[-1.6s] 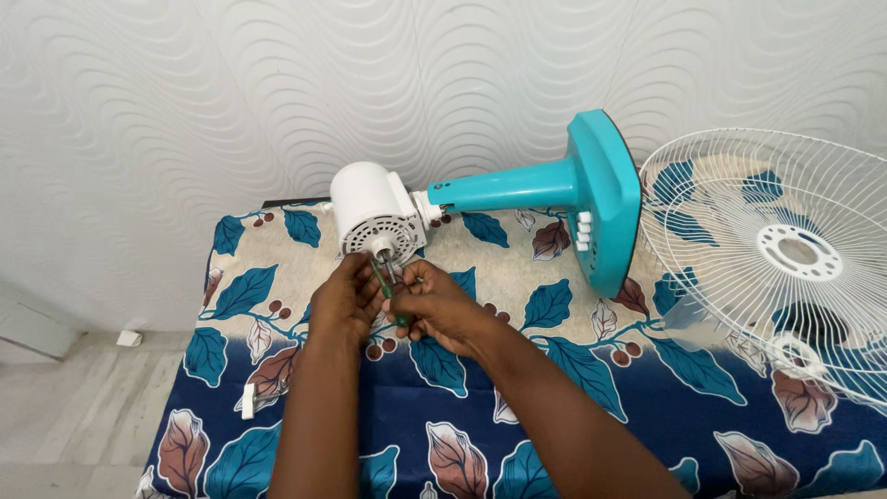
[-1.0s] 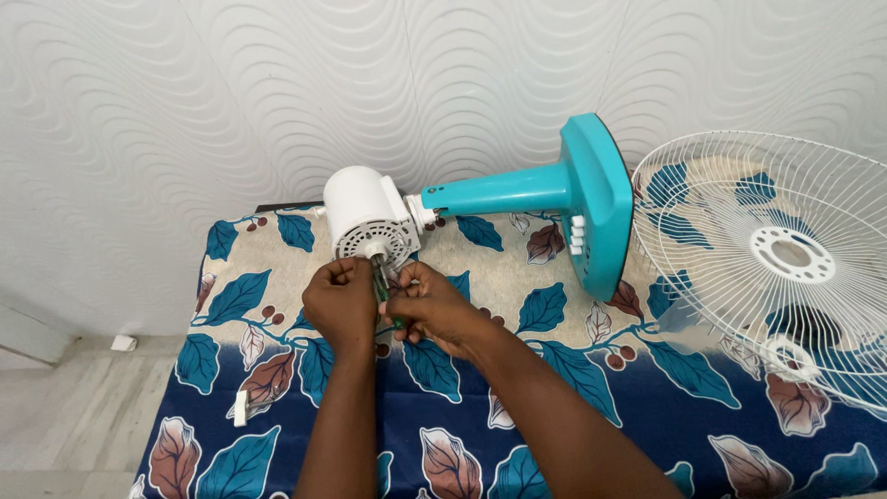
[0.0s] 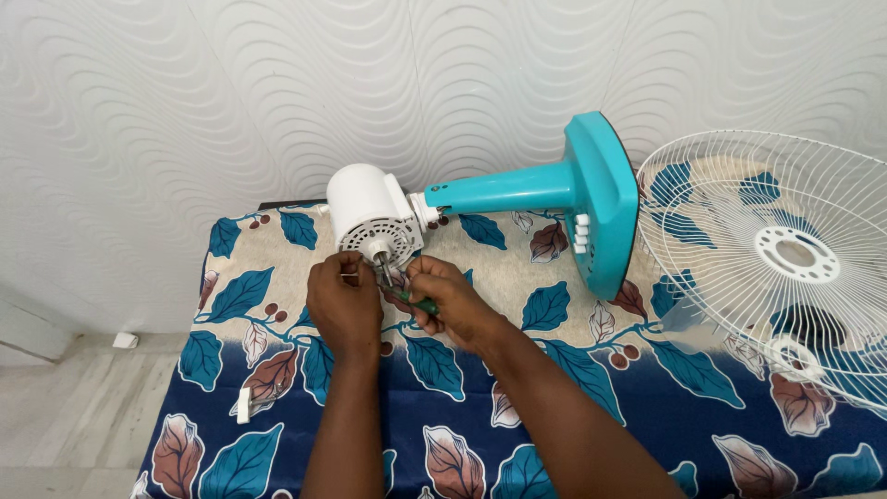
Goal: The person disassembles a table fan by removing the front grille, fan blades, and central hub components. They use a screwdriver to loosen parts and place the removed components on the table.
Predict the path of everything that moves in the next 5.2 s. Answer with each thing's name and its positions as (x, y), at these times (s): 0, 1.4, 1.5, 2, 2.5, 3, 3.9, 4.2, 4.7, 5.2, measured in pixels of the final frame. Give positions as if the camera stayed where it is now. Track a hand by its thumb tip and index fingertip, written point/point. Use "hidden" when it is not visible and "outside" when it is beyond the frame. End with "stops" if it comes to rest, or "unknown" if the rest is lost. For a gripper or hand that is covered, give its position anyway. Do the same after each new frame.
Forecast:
green-handled screwdriver: (403, 294) (416, 275) stops
right hand: (412, 290)/(414, 284) (424, 272)/(420, 265) stops

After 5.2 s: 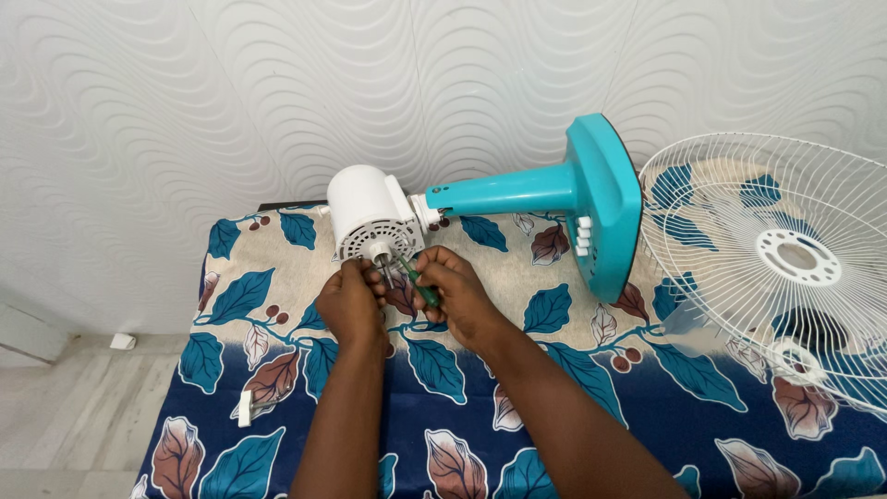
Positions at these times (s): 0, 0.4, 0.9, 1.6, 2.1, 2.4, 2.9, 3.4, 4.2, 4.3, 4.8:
left hand: (358, 261)/(370, 265) (363, 260)/(371, 262) (363, 258)/(372, 265) (358, 259)/(374, 266) (357, 261)/(371, 265) (363, 258)/(371, 265) (361, 260)/(374, 273) (360, 260)/(374, 269) (340, 338)/(329, 342) (323, 359)/(313, 362) (304, 379)/(289, 376)

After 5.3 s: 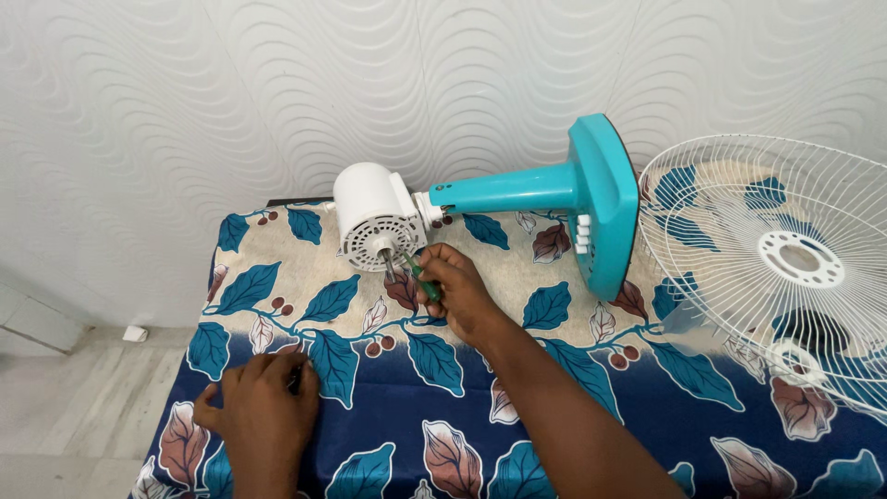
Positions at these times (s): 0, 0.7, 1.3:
left hand: (308, 367)/(296, 356) (279, 371)/(281, 366) (351, 302)/(347, 297)

